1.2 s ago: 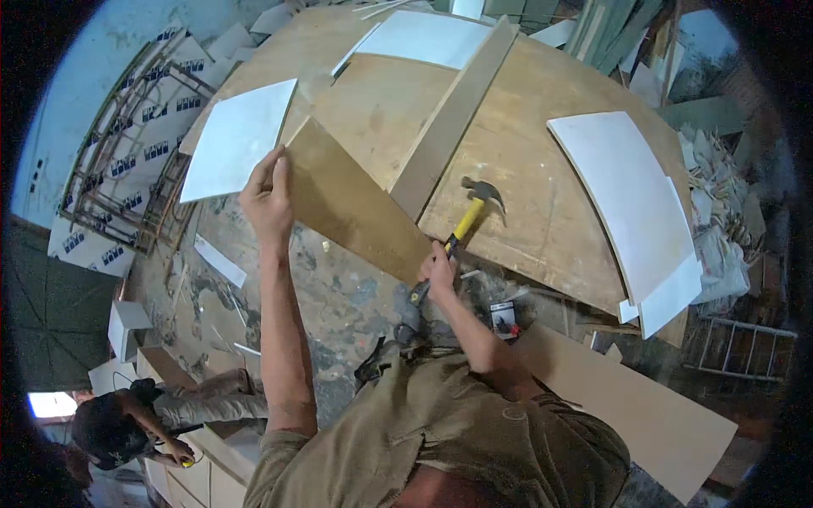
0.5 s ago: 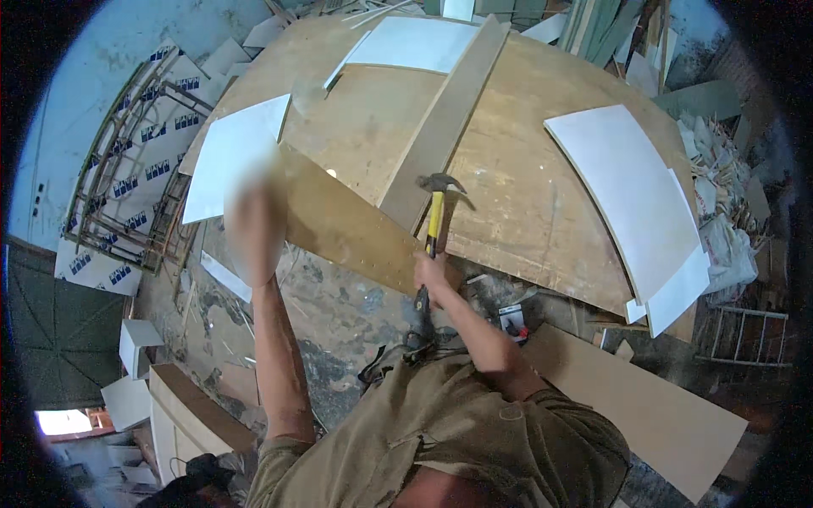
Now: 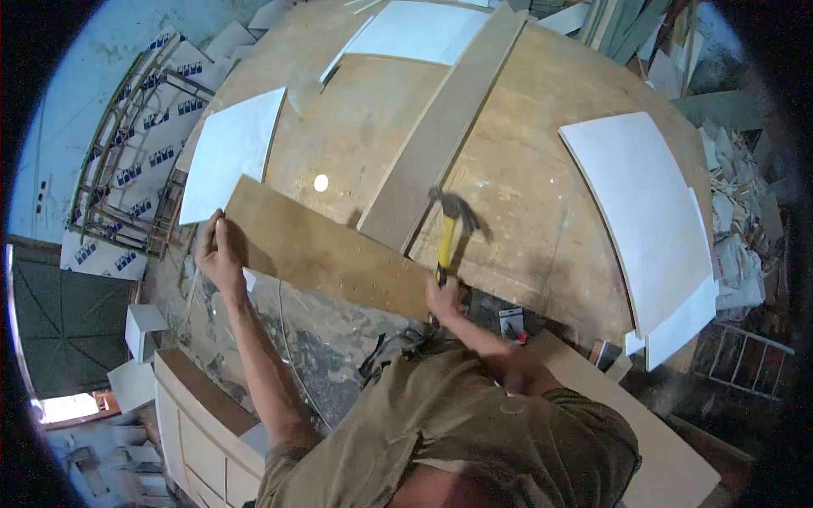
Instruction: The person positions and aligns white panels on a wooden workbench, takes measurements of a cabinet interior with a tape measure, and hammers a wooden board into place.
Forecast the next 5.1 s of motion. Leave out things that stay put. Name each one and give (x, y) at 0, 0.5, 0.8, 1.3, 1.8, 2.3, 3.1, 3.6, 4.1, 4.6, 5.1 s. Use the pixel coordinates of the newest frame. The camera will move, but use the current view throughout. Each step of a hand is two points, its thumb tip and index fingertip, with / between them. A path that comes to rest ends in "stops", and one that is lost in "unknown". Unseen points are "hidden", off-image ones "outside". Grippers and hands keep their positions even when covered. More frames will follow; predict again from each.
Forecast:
claw hammer with yellow and black handle: (446, 244) (436, 247) (445, 238) (453, 219) (492, 116) (502, 116) (530, 50) (542, 65) (515, 41) (544, 62) (552, 84)
T-shaped wooden board assembly: (333, 254) (329, 266) (329, 264) (335, 265) (332, 274) (332, 276) (329, 298) (347, 283) (329, 297) (347, 284) (378, 275)
left hand: (220, 218)/(221, 210) (207, 224)/(208, 216) (206, 228)/(207, 221) (211, 222)/(213, 216) (200, 231)/(205, 241) (197, 235)/(203, 247) (188, 274)/(194, 280) (211, 238)/(215, 241) (186, 284)/(195, 292) (206, 288)/(218, 298) (290, 333)/(283, 319)
right hand: (424, 276)/(431, 287) (415, 287)/(426, 297) (425, 276)/(435, 288) (439, 256)/(451, 269) (472, 137)/(475, 159) (474, 139)/(474, 152) (500, 63)/(493, 67) (523, 80)/(518, 84) (492, 57)/(486, 61) (519, 72)/(526, 82) (485, 152)/(493, 139)

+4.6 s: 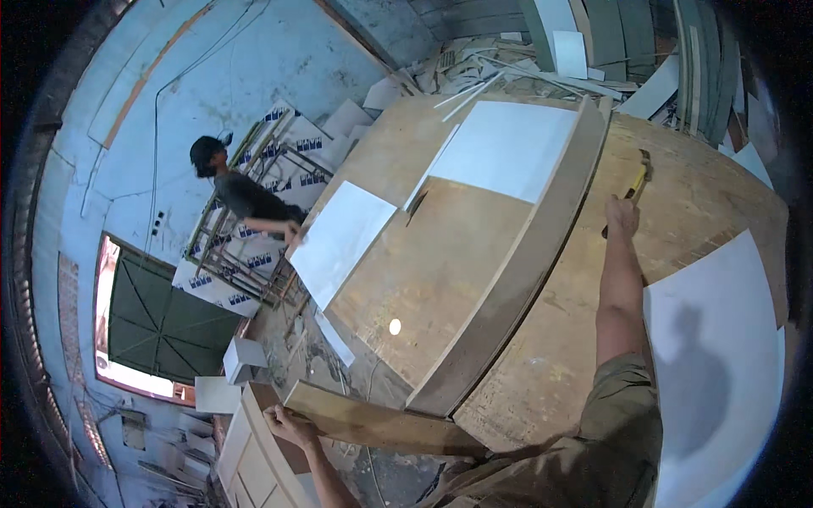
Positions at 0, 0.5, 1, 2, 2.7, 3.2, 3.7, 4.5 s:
claw hammer with yellow and black handle: (634, 188) (639, 226) stops
T-shaped wooden board assembly: (387, 427) (389, 447) (452, 460) (476, 429) (452, 422) (434, 410) (425, 403) (437, 399)
left hand: (275, 404)/(284, 411) (309, 465)/(317, 448) outside/(411, 483) (401, 367)/(413, 366) (378, 362)/(381, 366) (357, 349)/(362, 352) (352, 348)/(359, 352) (365, 342)/(371, 345)
right hand: (612, 194)/(622, 204) (559, 311)/(571, 295) (478, 451)/(480, 439) (529, 481)/(534, 480) (519, 478)/(523, 480) (480, 453)/(491, 453) (466, 445)/(473, 444) (490, 448)/(500, 446)

